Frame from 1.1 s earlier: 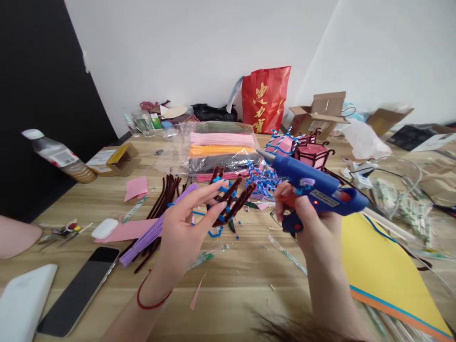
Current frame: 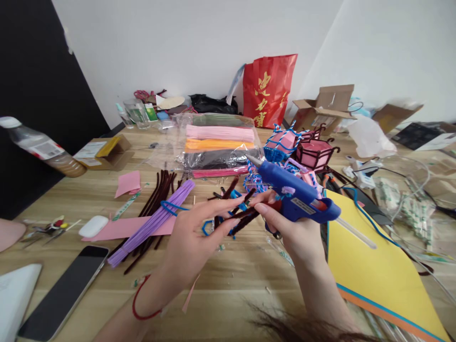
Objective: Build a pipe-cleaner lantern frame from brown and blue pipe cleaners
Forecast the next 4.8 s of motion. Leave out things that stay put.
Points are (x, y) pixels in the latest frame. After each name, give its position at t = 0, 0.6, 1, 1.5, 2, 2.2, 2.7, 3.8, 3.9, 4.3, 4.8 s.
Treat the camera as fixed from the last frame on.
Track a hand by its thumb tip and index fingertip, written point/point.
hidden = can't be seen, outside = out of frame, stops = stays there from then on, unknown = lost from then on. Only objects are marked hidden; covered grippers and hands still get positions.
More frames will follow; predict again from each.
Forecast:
blue hot glue gun: (296, 195) (283, 201) (284, 205) (286, 204) (307, 210) (303, 216) (295, 217) (290, 220) (292, 219) (293, 222) (296, 210)
brown and blue pipe-cleaner lantern frame: (234, 209) (232, 209) (232, 209) (232, 208) (219, 197) (218, 197) (219, 196) (219, 196) (219, 196) (221, 198) (212, 191)
left hand: (234, 219)/(243, 201) (234, 219)/(244, 200) (233, 221)/(241, 197) (231, 222)/(239, 200) (218, 210)/(217, 184) (218, 212)/(216, 183) (219, 214)/(219, 185) (218, 212)/(219, 184) (218, 211)/(218, 184) (220, 213)/(221, 186) (212, 203)/(212, 178)
right hand: (253, 203)/(261, 205) (243, 212)/(255, 210) (240, 215)/(253, 208) (245, 212)/(258, 208) (294, 221)/(280, 217) (290, 229)/(277, 230) (282, 228)/(272, 234) (270, 227)/(263, 234) (271, 230)/(260, 229) (273, 235)/(264, 234) (266, 222)/(271, 213)

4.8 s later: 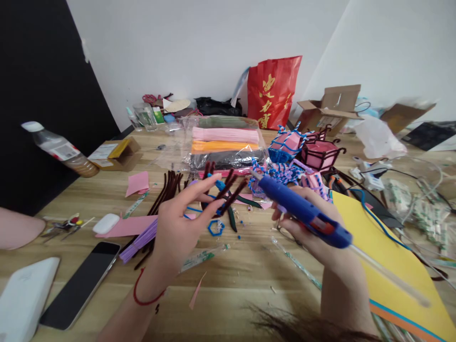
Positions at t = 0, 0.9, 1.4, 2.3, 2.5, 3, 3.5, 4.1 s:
blue hot glue gun: (301, 209) (243, 213) stops
brown and blue pipe-cleaner lantern frame: (219, 190) (228, 200) (241, 229) (243, 229) (246, 229) (247, 237) (254, 248) (256, 249)
left hand: (219, 202)/(219, 177) (225, 212)/(231, 191) (235, 238)/(252, 218) (238, 235)/(248, 202) (239, 234)/(240, 195) (244, 241)/(240, 208) (248, 254)/(245, 228) (253, 255)/(250, 242)
right hand: (272, 220)/(276, 212) (253, 214)/(252, 211) (253, 210)/(252, 198) (249, 216)/(248, 206) (253, 219)/(252, 206) (255, 229)/(261, 213) (263, 244)/(269, 222) (264, 247)/(271, 227)

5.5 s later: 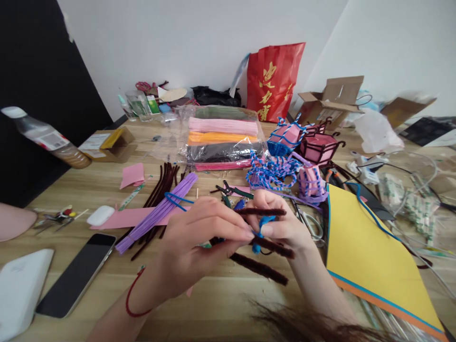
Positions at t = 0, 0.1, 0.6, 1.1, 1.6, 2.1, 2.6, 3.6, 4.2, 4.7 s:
brown and blue pipe-cleaner lantern frame: (252, 240) (252, 240) (253, 239) (254, 239) (254, 238) (254, 238) (253, 234) (235, 235) (240, 236) (243, 242)
left hand: (251, 237)/(254, 246) (251, 237)/(255, 246) (252, 238)/(255, 247) (250, 239)/(253, 246) (250, 238)/(252, 245) (252, 238)/(256, 247) (247, 233)/(252, 243) (232, 213)/(235, 214) (236, 220)/(242, 222) (239, 226)/(243, 229)
right hand: (261, 236)/(267, 219) (261, 236)/(267, 219) (260, 236)/(266, 221) (261, 237)/(265, 220) (260, 237)/(264, 222) (260, 236)/(263, 220) (258, 232)/(262, 216) (242, 222)/(245, 215) (249, 218)/(248, 220) (254, 221)/(250, 218)

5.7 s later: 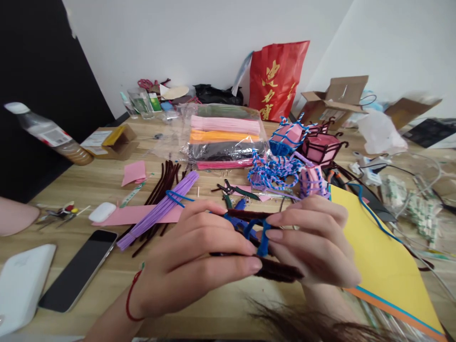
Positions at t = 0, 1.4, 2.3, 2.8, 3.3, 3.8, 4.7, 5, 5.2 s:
brown and blue pipe-cleaner lantern frame: (252, 241) (248, 243) (247, 249) (246, 252) (246, 247) (250, 255) (251, 252) stops
left hand: (247, 265)/(258, 269) (252, 250)/(248, 263) (256, 247)/(249, 257) (252, 249)/(244, 261) (252, 247)/(246, 253) (240, 235)/(249, 231) (267, 252)/(252, 253) (265, 247)/(254, 249) (259, 245)/(264, 235)
right hand: (275, 233)/(266, 238) (268, 246)/(258, 249) unknown

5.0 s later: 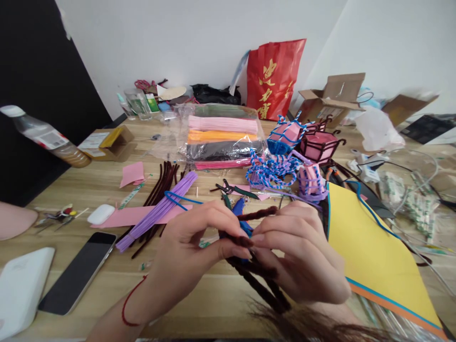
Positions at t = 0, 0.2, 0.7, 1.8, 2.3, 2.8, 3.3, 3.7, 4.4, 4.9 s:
blue hot glue gun: (238, 209) (238, 209) (238, 209) (238, 209) (250, 220) (284, 206) (311, 191) (301, 203) (299, 200) (296, 201)
brown and blue pipe-cleaner lantern frame: (248, 251) (247, 251) (243, 246) (211, 212) (187, 192) (197, 191) (211, 215) (208, 209) (211, 223) (212, 222)
left hand: (261, 246)/(250, 248) (254, 244)/(259, 234) (242, 235)/(244, 236) (203, 199)/(213, 194) (180, 178)/(181, 169) (188, 181)/(187, 176) (195, 192)/(200, 192) (193, 195)/(194, 195) (196, 198)/(198, 193) (198, 200)/(200, 191)
right hand: (258, 240)/(253, 245) (264, 237)/(256, 240) (258, 233)/(254, 237) (264, 203)/(267, 185) (250, 230)/(249, 213) (285, 217)/(268, 218) (312, 198)/(297, 194) (302, 211)/(290, 201) (309, 208)/(294, 208) (308, 207)/(288, 201)

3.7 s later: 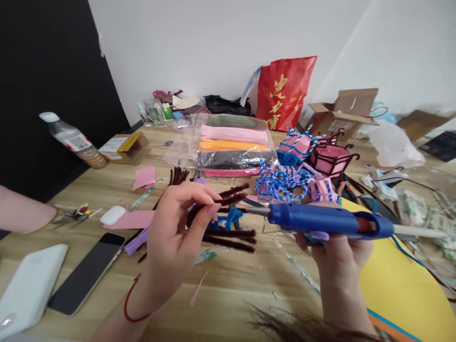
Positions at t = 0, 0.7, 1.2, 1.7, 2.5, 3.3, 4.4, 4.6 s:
blue hot glue gun: (322, 221) (320, 218) (315, 219) (314, 219) (313, 219) (311, 220) (317, 224) (326, 218)
brown and blue pipe-cleaner lantern frame: (224, 219) (228, 234) (229, 233) (230, 233) (229, 234) (227, 234) stops
left hand: (209, 204)/(213, 205) (212, 208)/(217, 204) (214, 209)/(219, 202) (215, 210)/(220, 202) (214, 210)/(219, 201) (216, 208)/(217, 200) stops
right hand: (320, 228)/(305, 217) (327, 226)/(309, 224) (325, 224)/(302, 216) (320, 225)/(303, 224) (309, 227)/(301, 229) (307, 228)/(299, 224) (315, 230)/(304, 221) (323, 227)/(314, 220)

